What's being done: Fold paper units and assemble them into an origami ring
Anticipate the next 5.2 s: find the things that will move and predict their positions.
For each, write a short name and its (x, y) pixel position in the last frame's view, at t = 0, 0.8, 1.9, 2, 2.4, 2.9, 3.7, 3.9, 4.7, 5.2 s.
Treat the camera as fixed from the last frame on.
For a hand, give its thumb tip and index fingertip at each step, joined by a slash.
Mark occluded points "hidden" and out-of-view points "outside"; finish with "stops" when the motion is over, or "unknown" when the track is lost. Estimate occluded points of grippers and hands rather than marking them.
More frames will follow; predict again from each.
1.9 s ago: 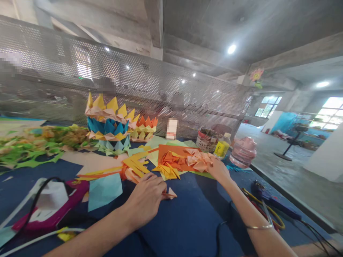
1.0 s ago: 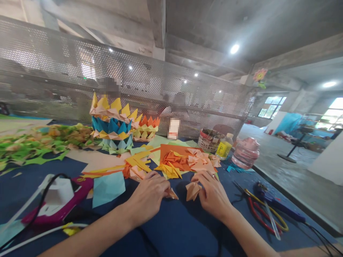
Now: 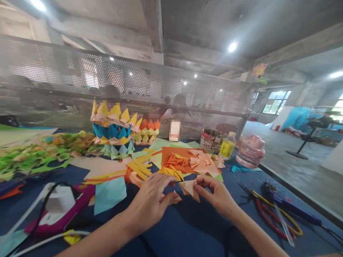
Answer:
chain of peach origami units: (174, 198) (176, 202) (168, 195) (167, 197) (170, 197) (168, 195) (169, 195) (169, 195) (170, 195) (171, 198)
folded peach paper unit: (189, 188) (188, 203) (178, 197) (178, 198) (178, 198) (178, 196) (180, 193) (179, 194) (179, 192) (182, 189)
left hand: (175, 191)/(178, 185) (180, 200)/(187, 196) (176, 189)/(176, 183) (177, 190)/(178, 184) (176, 190)/(175, 194) (179, 196)/(178, 194) (178, 192)/(175, 200) (179, 196)/(175, 202) (181, 194)/(171, 204) (175, 186)/(166, 199)
right hand: (193, 185)/(195, 189) (190, 194)/(183, 186) (174, 196)/(177, 188) (174, 202)/(175, 184) (177, 202)/(175, 181) (178, 199)/(177, 199) (179, 194)/(181, 201) (179, 195)/(182, 202) (179, 196)/(182, 203) (183, 190)/(186, 199)

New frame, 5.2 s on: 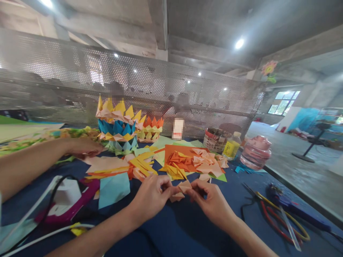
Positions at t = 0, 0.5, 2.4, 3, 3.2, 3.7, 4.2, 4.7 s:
chain of peach origami units: (175, 196) (176, 195) (175, 191) (173, 182) (174, 182) (175, 184) (175, 182) (174, 181)
folded peach paper unit: (185, 187) (191, 187) (194, 182) stops
dark blue hot glue gun: (284, 198) (284, 198) hidden (201, 190) (201, 190) (200, 192) (201, 192) (203, 190)
left hand: (179, 185)/(169, 196) (173, 201)/(181, 196) (171, 189)/(176, 195) (168, 182)/(173, 187) (169, 183)/(173, 189) (170, 185)/(176, 191) (169, 183)/(175, 188) (167, 180)/(172, 187)
right hand: (186, 188)/(189, 198) (195, 186)/(201, 197) unknown

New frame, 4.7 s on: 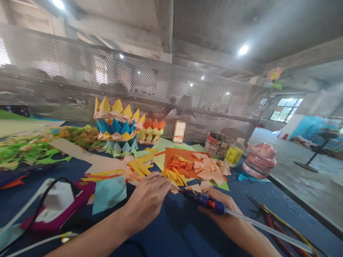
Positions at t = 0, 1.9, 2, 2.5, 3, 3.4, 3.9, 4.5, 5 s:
chain of peach origami units: (174, 188) (176, 194) (176, 194) (174, 197) (173, 195) stops
folded peach paper unit: (193, 188) (193, 188) (193, 188) (194, 190) (186, 188) (182, 193) (179, 194) stops
dark blue hot glue gun: (205, 201) (297, 216) (289, 214) stops
left hand: (167, 187)/(172, 195) (169, 192)/(173, 199) (170, 192)/(174, 198) (170, 195)/(172, 202) (170, 193)/(170, 199) stops
right hand: (199, 206)/(204, 206) (300, 216)/(297, 205) (288, 211)/(281, 200) (194, 186)/(202, 188) (190, 187)/(193, 198) (187, 193)/(190, 203) (184, 196)/(186, 204) (183, 197)/(187, 207) (185, 197)/(179, 187)

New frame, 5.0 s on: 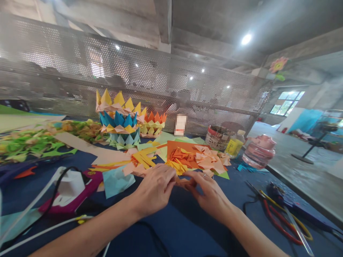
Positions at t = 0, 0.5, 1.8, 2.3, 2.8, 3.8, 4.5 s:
chain of peach origami units: (176, 183) (177, 184) (178, 191) (179, 191) (180, 192) (177, 193) (177, 195)
folded peach paper unit: (183, 183) (182, 185) (185, 192) (185, 192) (186, 193) (184, 195) (184, 196)
left hand: (173, 180)/(174, 185) (173, 181)/(175, 186) (178, 190)/(175, 198) (177, 190)/(175, 197) (180, 191)/(178, 197) (177, 188)/(175, 195) (173, 192)/(176, 197)
right hand: (189, 184)/(183, 175) (187, 185)/(184, 188) (184, 195)/(181, 197) (182, 196)/(182, 198) (181, 196)/(182, 198) (179, 202)/(179, 185) (196, 170)/(198, 162)

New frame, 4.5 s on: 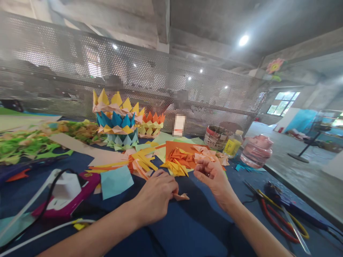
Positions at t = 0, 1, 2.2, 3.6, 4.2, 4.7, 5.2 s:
folded peach paper unit: hidden hidden hidden (197, 184) (189, 186) (196, 174) (192, 182)
left hand: (171, 193)/(175, 198) (171, 197)/(176, 199) (172, 197)/(177, 199) (180, 177)/(183, 178) (182, 182)/(181, 185) (183, 200)/(184, 188) (174, 188)/(178, 189)
right hand: (195, 171)/(197, 163) (197, 172)/(199, 164) (197, 171)/(199, 163) (198, 180)/(198, 183) (194, 179)/(188, 173) (197, 172)/(197, 177) (194, 178)/(193, 181)

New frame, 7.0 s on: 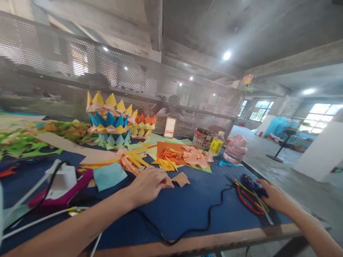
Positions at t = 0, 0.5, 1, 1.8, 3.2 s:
chain of peach origami units: (165, 182) (165, 182) (164, 172) stops
folded peach paper unit: (170, 183) (170, 183) (169, 174) stops
dark blue hot glue gun: hidden (259, 176) (237, 177) (189, 179) (191, 178)
left hand: (169, 185)/(165, 186) (166, 183)/(164, 185) (161, 174)/(163, 178) (165, 175)/(164, 180) (165, 173)/(163, 178)

